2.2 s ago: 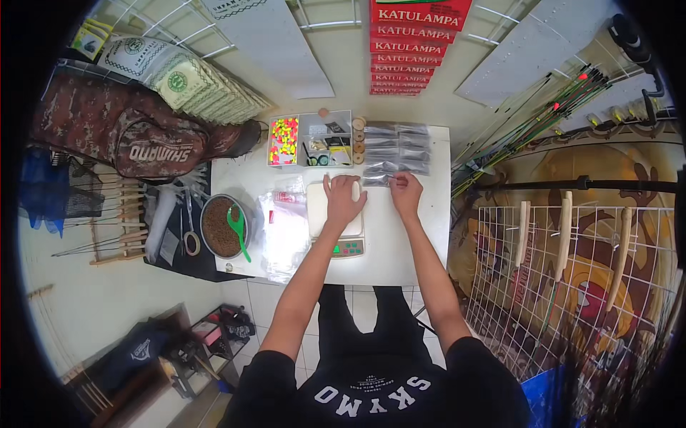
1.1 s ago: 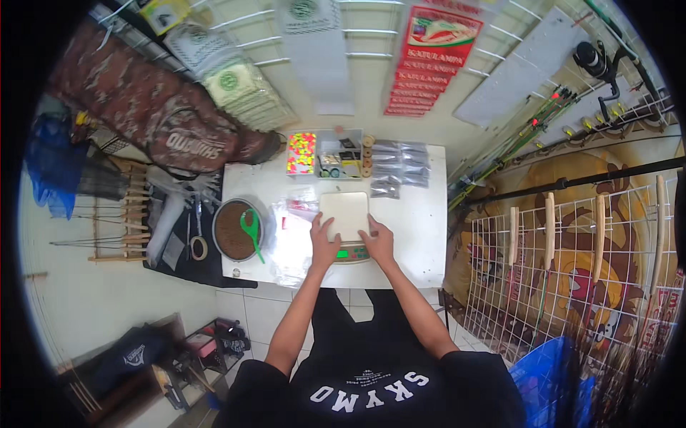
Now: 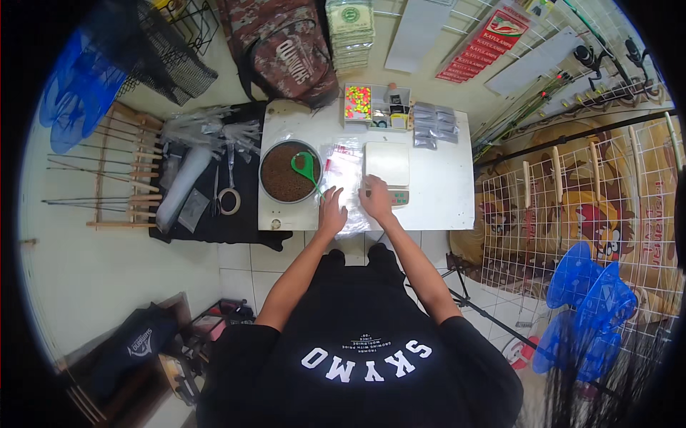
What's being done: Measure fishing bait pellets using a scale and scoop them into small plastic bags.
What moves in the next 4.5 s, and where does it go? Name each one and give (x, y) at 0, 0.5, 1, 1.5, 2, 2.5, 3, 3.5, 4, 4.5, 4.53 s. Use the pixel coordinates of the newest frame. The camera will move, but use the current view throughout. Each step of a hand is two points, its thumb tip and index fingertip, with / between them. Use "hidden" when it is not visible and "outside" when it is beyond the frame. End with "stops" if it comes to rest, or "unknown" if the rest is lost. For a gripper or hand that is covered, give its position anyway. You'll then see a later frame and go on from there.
clear plastic bag: hidden hidden (347, 189) (353, 191) (375, 160) (402, 154) (392, 149) (396, 153) (397, 166) stops
left hand: (343, 208)/(342, 189) (339, 213)/(332, 193) (340, 216)/(332, 202) (355, 184)/(357, 187) (351, 161)/(357, 157) (374, 138)/(372, 132) (378, 131)/(371, 123) (397, 144)/(383, 133) (399, 173)/(390, 166) (402, 183)/(395, 175) (404, 184)/(397, 175)
right hand: (360, 190)/(366, 175) (347, 196)/(346, 190) (353, 188)/(354, 186) (361, 173)/(364, 172) (395, 169)/(393, 157) (428, 177)/(424, 168) (444, 168)/(439, 161) (408, 147)/(406, 150) (407, 167)/(401, 167) (407, 174)/(405, 168) (407, 173)/(404, 167)

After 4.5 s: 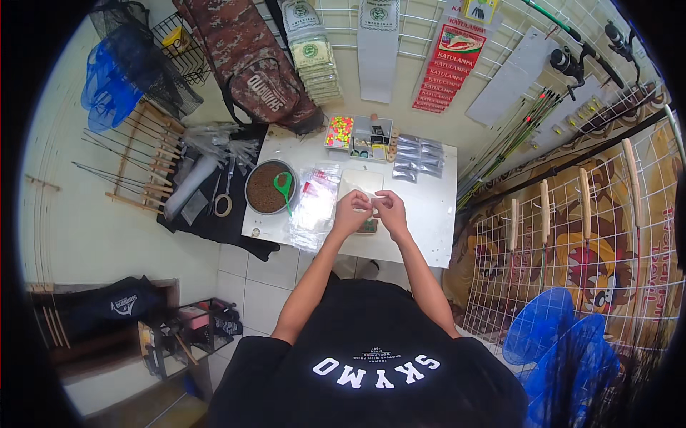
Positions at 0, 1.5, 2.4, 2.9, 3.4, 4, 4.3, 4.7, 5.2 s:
green plastic scoop: (284, 186) (284, 186) (283, 186) (282, 186) (296, 189) (298, 186) (299, 183) (288, 182) (293, 185)
clear plastic bag: (364, 196) (359, 192) (245, 181) (198, 192) (228, 199) (230, 197) (229, 193) (230, 193) (243, 192)
left hand: (370, 210)/(365, 201) (351, 194)/(345, 190) (232, 187)/(233, 179) (191, 202)/(188, 196) (236, 204)/(235, 198) (242, 201)/(244, 190) (242, 196)/(244, 185) (243, 197)/(244, 185) (251, 195)/(252, 184)
right hand: (376, 201)/(375, 195) (367, 196)/(373, 188) (253, 178)/(254, 170) (281, 195)/(286, 182) (306, 193)/(309, 189) (307, 196)/(312, 195) (306, 192)/(311, 191) (300, 197)/(302, 191) (305, 200)/(309, 196)

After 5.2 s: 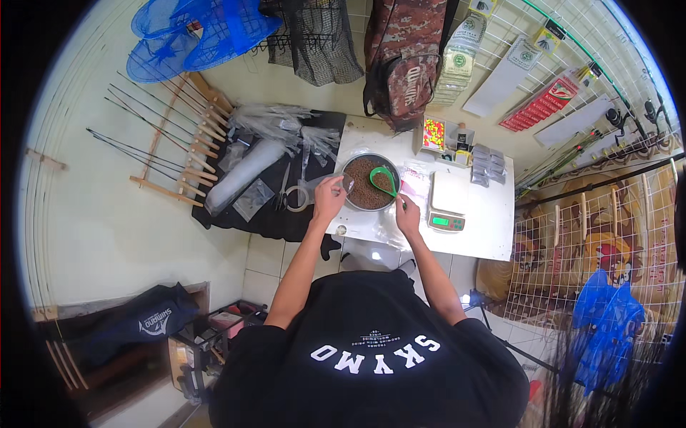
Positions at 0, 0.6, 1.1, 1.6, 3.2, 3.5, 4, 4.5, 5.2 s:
green plastic scoop: (384, 182) (382, 178) (383, 184) (383, 193) (353, 166) (351, 163) (348, 157) (377, 181) (389, 182)
clear plastic bag: (331, 186) (321, 187) (331, 182) (333, 186) (336, 172) (333, 172) (321, 171) (314, 164) (376, 155)
left hand: (342, 190)/(343, 178) (338, 191)/(338, 179) (348, 188)/(348, 175) (355, 193)/(355, 176) (348, 175)/(339, 159) (342, 171)/(333, 155) (330, 166)/(317, 154) (323, 166)/(307, 154) (358, 186)/(347, 152)
right hand: (399, 198)/(398, 194) (390, 186)/(390, 183) (399, 199)/(398, 194) (398, 209)/(397, 203) (361, 179)/(369, 182) (358, 179)/(365, 179) (366, 178)/(371, 180) (382, 196)/(391, 192) (371, 189)/(372, 174)

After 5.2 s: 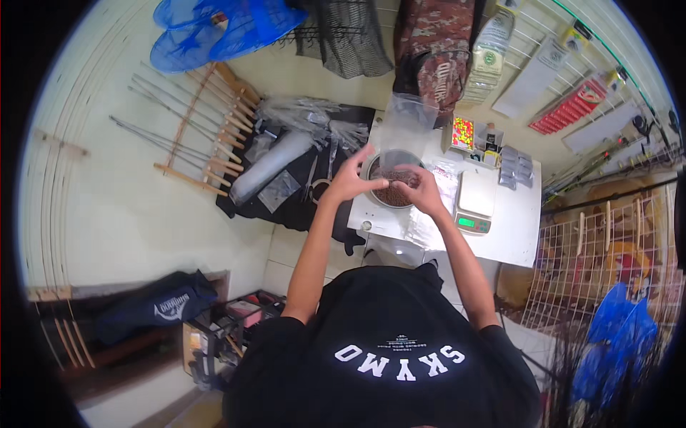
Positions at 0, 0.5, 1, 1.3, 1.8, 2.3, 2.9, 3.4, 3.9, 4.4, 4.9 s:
clear plastic bag: (403, 150) (438, 147) (483, 179) (492, 190) (494, 196) (486, 193) (485, 190) (484, 181) (469, 196) (469, 197) (479, 193)
left hand: (384, 181)/(373, 146) (434, 186)/(435, 174) (475, 189)/(473, 180) (487, 194)/(483, 189) (489, 191)/(487, 189) (480, 197)/(478, 179) (481, 191)/(482, 168) (477, 180)/(476, 176) (457, 211)/(452, 209) (461, 214)/(457, 203) (477, 202)/(474, 187)
right hand: (397, 185)/(398, 170) (446, 188)/(450, 172) (485, 188)/(481, 185) (501, 194)/(496, 192) (492, 214)/(491, 192) (490, 211)/(486, 188) (491, 187)/(485, 183) (490, 185)/(487, 181) (470, 218)/(468, 213) (475, 215)/(474, 210) (482, 206)/(481, 200)

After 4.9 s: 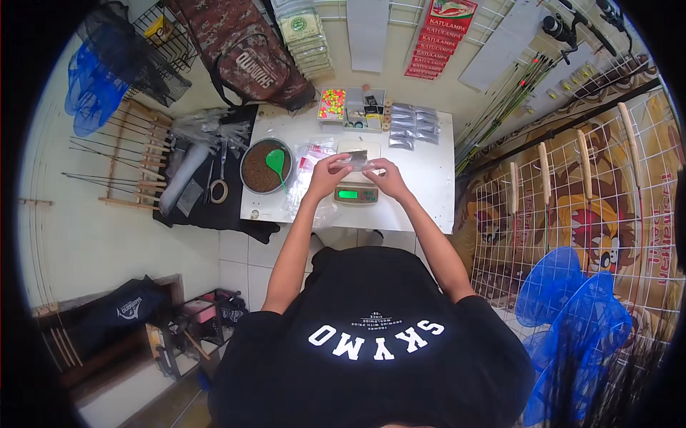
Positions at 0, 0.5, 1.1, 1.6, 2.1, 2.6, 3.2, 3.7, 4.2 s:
clear plastic bag: (356, 162) (359, 157) (312, 156) (297, 124) (318, 131) (325, 133) (325, 131) (324, 132) (332, 139)
left hand: (351, 171)/(349, 157) (351, 163)/(349, 152) (303, 135)/(302, 123) (274, 128)/(274, 120) (311, 138)/(315, 135) (320, 138)/(323, 128) (324, 133)/(329, 130) (321, 140)/(327, 136) (327, 149)/(329, 141)
right hand: (364, 174)/(365, 168) (364, 166)/(365, 160) (320, 169)/(319, 158) (311, 151)/(309, 151) (324, 134)/(327, 137) (330, 134)/(330, 140) (334, 134)/(339, 138) (336, 136)/(338, 134) (347, 141)/(345, 143)

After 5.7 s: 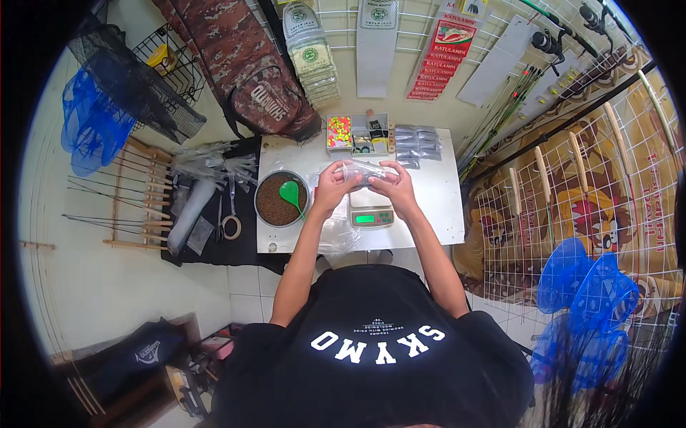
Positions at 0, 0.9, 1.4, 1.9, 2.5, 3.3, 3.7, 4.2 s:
left hand: (359, 178)/(354, 163) (355, 171)/(347, 161) (364, 182)/(356, 165) (368, 176)/(353, 160) (367, 180)/(358, 169) (361, 177)/(353, 168) (360, 178)/(353, 163) (348, 178)/(340, 162)
right hand: (373, 180)/(380, 166) (372, 184)/(378, 161) (377, 184)/(382, 164) (376, 178)/(383, 169) (379, 179)/(389, 166) (374, 186)/(380, 167) (374, 181)/(380, 164) (359, 182)/(366, 163)

